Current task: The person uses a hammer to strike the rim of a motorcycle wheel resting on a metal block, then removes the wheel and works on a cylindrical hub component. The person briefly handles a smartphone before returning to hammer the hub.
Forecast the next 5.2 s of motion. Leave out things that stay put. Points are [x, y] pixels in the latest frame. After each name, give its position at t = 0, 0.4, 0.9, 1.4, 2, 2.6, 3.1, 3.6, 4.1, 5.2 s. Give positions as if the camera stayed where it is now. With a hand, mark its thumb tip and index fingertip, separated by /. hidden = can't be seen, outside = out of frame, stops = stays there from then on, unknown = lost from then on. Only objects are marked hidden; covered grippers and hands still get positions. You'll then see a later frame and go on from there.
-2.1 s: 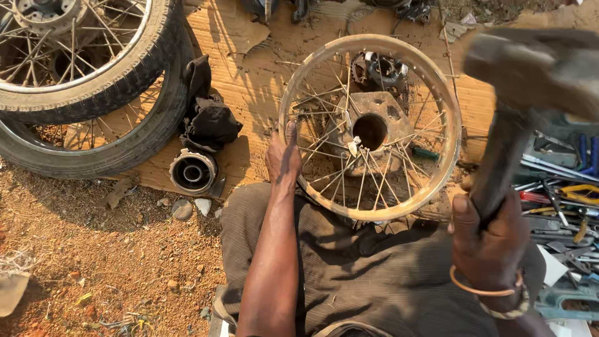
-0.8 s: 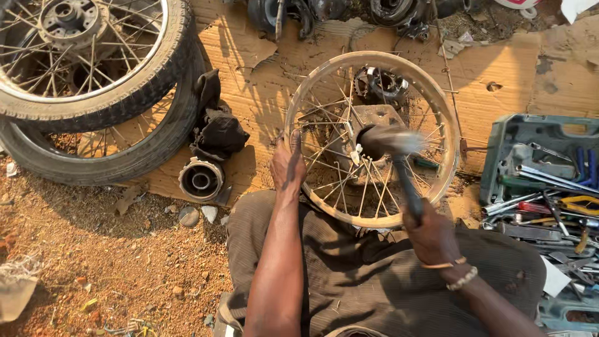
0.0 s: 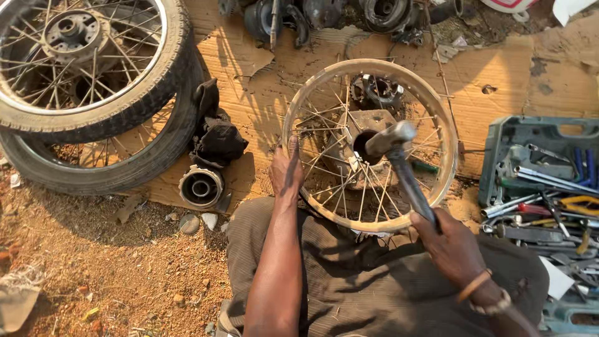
steel hammer: [401, 168] [411, 186] [404, 212] [403, 213] [402, 215] [403, 215] [403, 215] [401, 215] [401, 215] [415, 183]
left hand: [293, 139]/[290, 154] [308, 144]/[295, 130] [354, 173]/[352, 156] [339, 169]/[352, 157] [343, 166]/[350, 163] [341, 169]/[345, 157] [338, 169]/[337, 166] [340, 166]/[337, 173] [348, 170]/[342, 171] [299, 145]/[293, 156]
right hand: [415, 217]/[425, 235] [412, 234]/[407, 244] [403, 237]/[394, 253] [402, 237]/[393, 254] [400, 239]/[391, 255] [400, 237]/[392, 237] [399, 237]/[392, 239] [398, 238]/[390, 239] [398, 238]/[389, 238] [410, 228]/[411, 232]

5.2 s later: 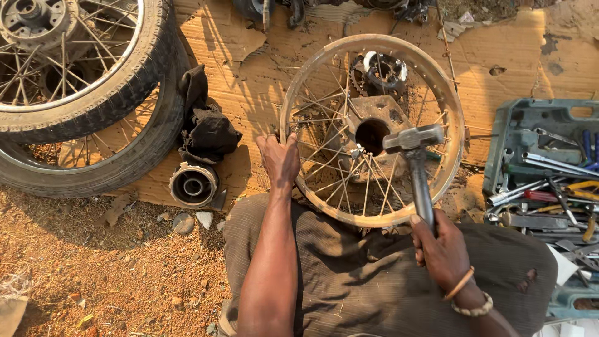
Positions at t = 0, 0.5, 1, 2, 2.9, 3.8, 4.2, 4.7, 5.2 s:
steel hammer: [418, 173] [408, 155] [423, 154] [415, 204] [424, 156] [431, 153] [412, 160] [409, 166] [417, 189]
right hand: [414, 220]/[414, 224] [414, 205]/[428, 202] [423, 206]/[434, 207] [401, 224]/[405, 228] [421, 174]/[420, 177] [430, 170]/[429, 167] [416, 174]/[416, 168] [413, 183]/[413, 177] [416, 205]/[411, 199]

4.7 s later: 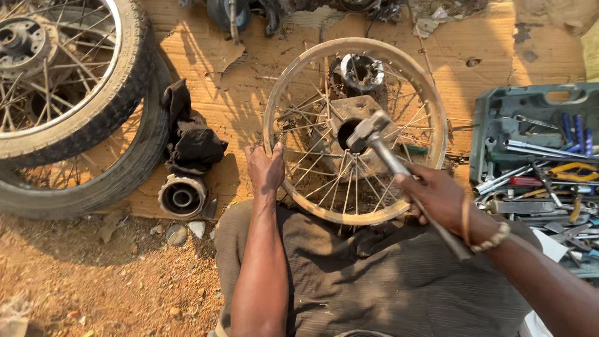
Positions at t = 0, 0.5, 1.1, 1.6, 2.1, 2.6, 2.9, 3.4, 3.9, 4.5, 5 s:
steel hammer: [391, 162] [401, 183] [405, 185] [363, 135] [470, 76] [509, 102] [367, 134] [360, 143] [387, 123] [386, 123] [431, 103]
left hand: [280, 144]/[272, 157] [279, 132]/[270, 153] [270, 131]/[268, 158] stops
right hand: [395, 178]/[397, 172] [401, 199]/[398, 194] [405, 199]/[406, 185] [373, 162]/[385, 162] [415, 145]/[425, 134] [461, 123]/[466, 119] [372, 167]/[380, 169] [368, 164]/[377, 162] [384, 153]/[393, 154] [374, 162]/[385, 157] [395, 155]/[404, 156]

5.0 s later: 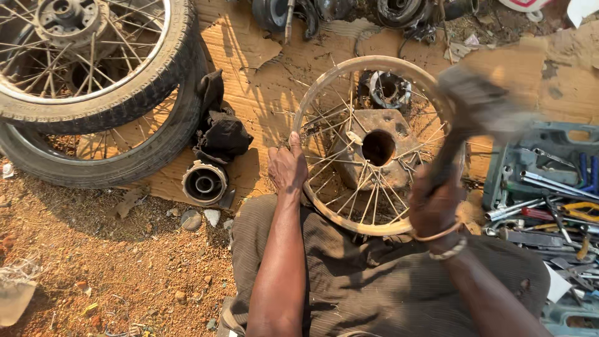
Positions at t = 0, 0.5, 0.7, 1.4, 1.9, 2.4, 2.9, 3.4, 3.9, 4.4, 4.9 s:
steel hammer: [461, 126] [468, 110] [368, 146] [408, 107] [390, 114] [391, 118] [381, 136] [422, 135] [377, 150] [380, 198] [379, 200]
left hand: [293, 136]/[295, 162] [292, 134]/[292, 158] [291, 135]/[294, 159] [291, 136]/[292, 159] [292, 138]/[294, 163] [293, 138]/[294, 163] [294, 139]/[293, 156] [294, 134]/[293, 152] [291, 138]/[290, 156] [344, 143]/[341, 133] [339, 146]/[335, 142]
right hand: [420, 172]/[427, 174] [435, 173]/[438, 183] [382, 165]/[388, 172] [414, 157]/[418, 172] [396, 154]/[410, 173] [399, 162]/[403, 174] [391, 170]/[399, 185] [414, 159]/[418, 175] [380, 180]/[391, 197] [377, 217]/[378, 236] [378, 218]/[377, 237]

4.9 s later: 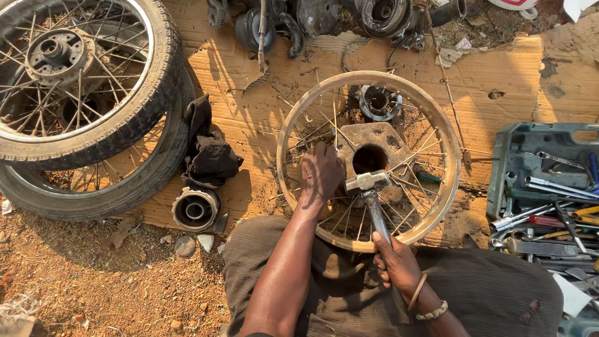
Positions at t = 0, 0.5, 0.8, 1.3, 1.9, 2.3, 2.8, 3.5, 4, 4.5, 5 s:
steel hammer: [376, 213] [374, 220] [374, 216] [379, 206] [371, 156] [367, 169] [419, 137] [382, 154] [372, 159] [379, 154] [377, 171]
left hand: [333, 159]/[329, 155] [394, 325]/[377, 287] [354, 249]/[339, 221] [287, 149]/[277, 164] [285, 151]/[290, 171] [285, 155]/[293, 176] [285, 154]/[293, 176] [283, 154]/[286, 167] [284, 150]/[280, 164] [286, 153]/[288, 171] [290, 157]/[288, 170]
right hand: [376, 233]/[377, 253] [368, 251]/[377, 251] [367, 248]/[376, 249] [386, 234]/[381, 246] [384, 192]/[394, 176] [379, 190]/[389, 165] [407, 186]/[421, 163] [387, 185]/[399, 166] [385, 193]/[392, 171] [386, 187]/[394, 172] [385, 204]/[391, 192]

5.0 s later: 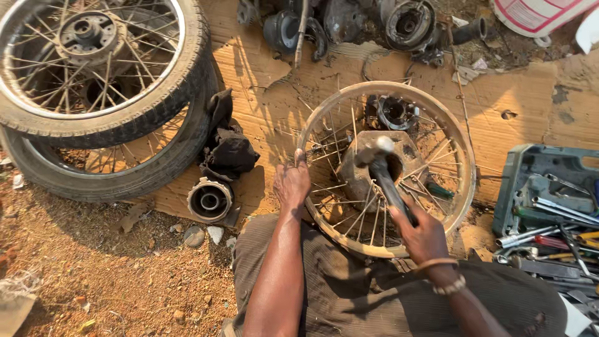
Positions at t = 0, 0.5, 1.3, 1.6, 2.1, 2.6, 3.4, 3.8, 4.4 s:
steel hammer: [386, 180] [392, 245] [389, 239] [391, 246] [391, 246] [397, 257] [411, 140] [399, 166] [419, 152]
rusty spoked wheel rim: [386, 169] [379, 167] [379, 172] [376, 173] [377, 169] [389, 174] [396, 175] stops
left hand: [302, 159]/[298, 171] [350, 162]/[349, 155] [293, 157]/[277, 150] [293, 153]/[277, 148] [305, 148]/[294, 161] [319, 162]/[301, 158] [322, 160]/[317, 172] [323, 160]/[314, 160] [322, 151]/[312, 153]
right hand: [395, 212]/[399, 201] [401, 269]/[394, 265] [374, 289]/[371, 285] [533, 37]/outside [414, 259]/[409, 249] [390, 271]/[389, 274] [411, 188]/[422, 164] [406, 192]/[412, 178] [419, 183]/[424, 179]

